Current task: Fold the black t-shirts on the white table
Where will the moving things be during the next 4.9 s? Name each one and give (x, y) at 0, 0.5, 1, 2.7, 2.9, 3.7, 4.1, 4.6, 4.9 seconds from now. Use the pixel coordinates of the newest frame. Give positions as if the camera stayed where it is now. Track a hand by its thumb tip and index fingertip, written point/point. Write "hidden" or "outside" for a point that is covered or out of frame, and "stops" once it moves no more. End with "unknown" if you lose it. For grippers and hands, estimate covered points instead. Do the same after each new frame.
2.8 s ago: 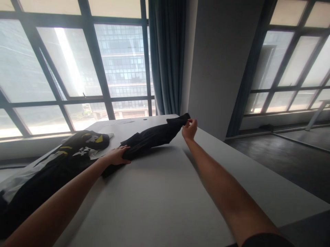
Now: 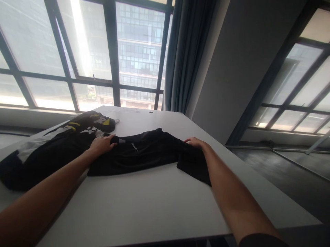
black Nike t-shirt: (152, 151) (151, 153) (150, 152) (153, 142) (155, 147) (156, 136) (159, 135) (160, 138) (161, 138)
left hand: (116, 142)/(114, 134) (115, 146)/(123, 136) (116, 136)/(117, 136) (128, 119)/(123, 112) (136, 133)/(130, 130) (134, 129)/(133, 126) (132, 143)/(131, 142) (119, 152)/(118, 151) (115, 154)/(116, 151)
right hand: (185, 145)/(183, 143) (175, 146)/(168, 138) (182, 134)/(180, 133) (177, 120)/(182, 113) (169, 133)/(173, 130) (171, 134)/(174, 128) (182, 142)/(182, 141) (196, 152)/(193, 151) (211, 155)/(201, 151)

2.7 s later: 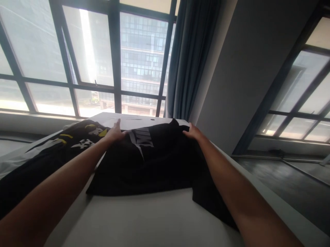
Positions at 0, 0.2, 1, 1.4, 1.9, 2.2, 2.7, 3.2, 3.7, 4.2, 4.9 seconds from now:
black Nike t-shirt: (155, 158) (156, 164) (157, 150) (161, 150) (163, 156) (164, 156) (163, 157) (160, 162) (161, 161) (161, 163) (160, 165)
left hand: (127, 131)/(121, 123) (134, 147)/(128, 142) (133, 142)/(132, 137) (129, 161)/(128, 159) (113, 175)/(112, 172) (108, 178)/(110, 172) (106, 179)/(108, 171) (108, 160)/(104, 159) (107, 164)/(106, 160) (102, 163)/(102, 160) (113, 165)/(108, 158)
right hand: (182, 131)/(188, 124) (172, 147)/(177, 142) (175, 147)/(178, 140) (189, 160)/(188, 158) (206, 174)/(202, 171) (225, 178)/(211, 171) (213, 174)/(210, 173) (209, 164)/(214, 169) (212, 166)/(216, 171) (213, 173)/(211, 166) (208, 163)/(209, 155)

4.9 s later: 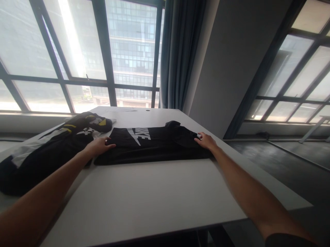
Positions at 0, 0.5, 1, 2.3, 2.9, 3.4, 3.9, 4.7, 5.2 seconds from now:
black Nike t-shirt: (156, 144) (155, 144) (155, 144) (151, 147) (152, 152) (155, 145) (154, 147) stops
left hand: (115, 146)/(111, 142) (112, 140)/(112, 138) (130, 147)/(132, 143) (118, 136)/(116, 135) (118, 129)/(118, 129) (111, 129)/(112, 128) (108, 142)/(112, 139) (113, 144)/(116, 140) unknown
right hand: (196, 140)/(197, 134) (199, 135)/(195, 134) (182, 140)/(182, 136) (178, 128)/(181, 128) (178, 126)/(176, 124) (189, 128)/(191, 125) (192, 136)/(196, 140) (182, 145)/(183, 139) (181, 143)/(181, 141)

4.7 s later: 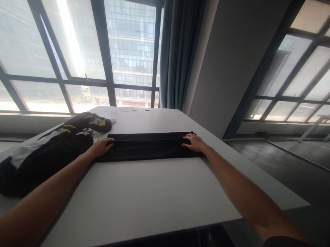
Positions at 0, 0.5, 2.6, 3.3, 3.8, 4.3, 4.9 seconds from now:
black Nike t-shirt: (152, 147) (151, 146) (153, 149) (155, 149) (156, 152) (154, 149) (149, 139)
right hand: (182, 145)/(182, 139) (181, 143)/(181, 141) (203, 154)/(203, 149) (207, 147)/(206, 141) (205, 148)/(206, 144) (200, 146)/(195, 139) (190, 135)/(190, 133)

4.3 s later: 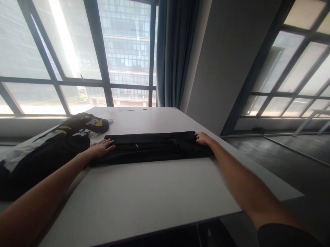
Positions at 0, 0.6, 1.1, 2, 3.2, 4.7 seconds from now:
black Nike t-shirt: (152, 148) (147, 138) (146, 137) (145, 139) (145, 138) (154, 162)
left hand: (115, 146)/(114, 141) (116, 135)/(114, 136) (113, 147)/(114, 145) (110, 141)/(110, 141) (107, 143)/(108, 142) (133, 159)/(132, 162)
right hand: (198, 142)/(193, 136) (188, 132)/(188, 130) (192, 140)/(190, 140) (183, 139)/(181, 136) (187, 136)/(185, 138) (160, 133)/(163, 132)

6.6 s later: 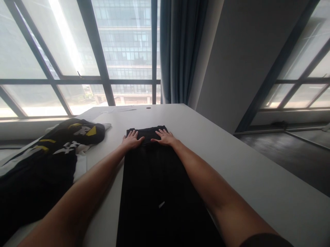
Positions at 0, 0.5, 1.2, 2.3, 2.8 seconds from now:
black Nike t-shirt: (157, 182) (154, 179) (157, 169) (153, 158) (152, 163)
left hand: (144, 137)/(138, 132) (143, 135)/(137, 130) (147, 140)/(144, 134) (133, 179)/(136, 167) (138, 220)/(141, 201)
right hand: (150, 140)/(155, 131) (148, 150)/(150, 135) (147, 146)/(152, 137) (167, 164)/(166, 153) (175, 182)/(172, 168)

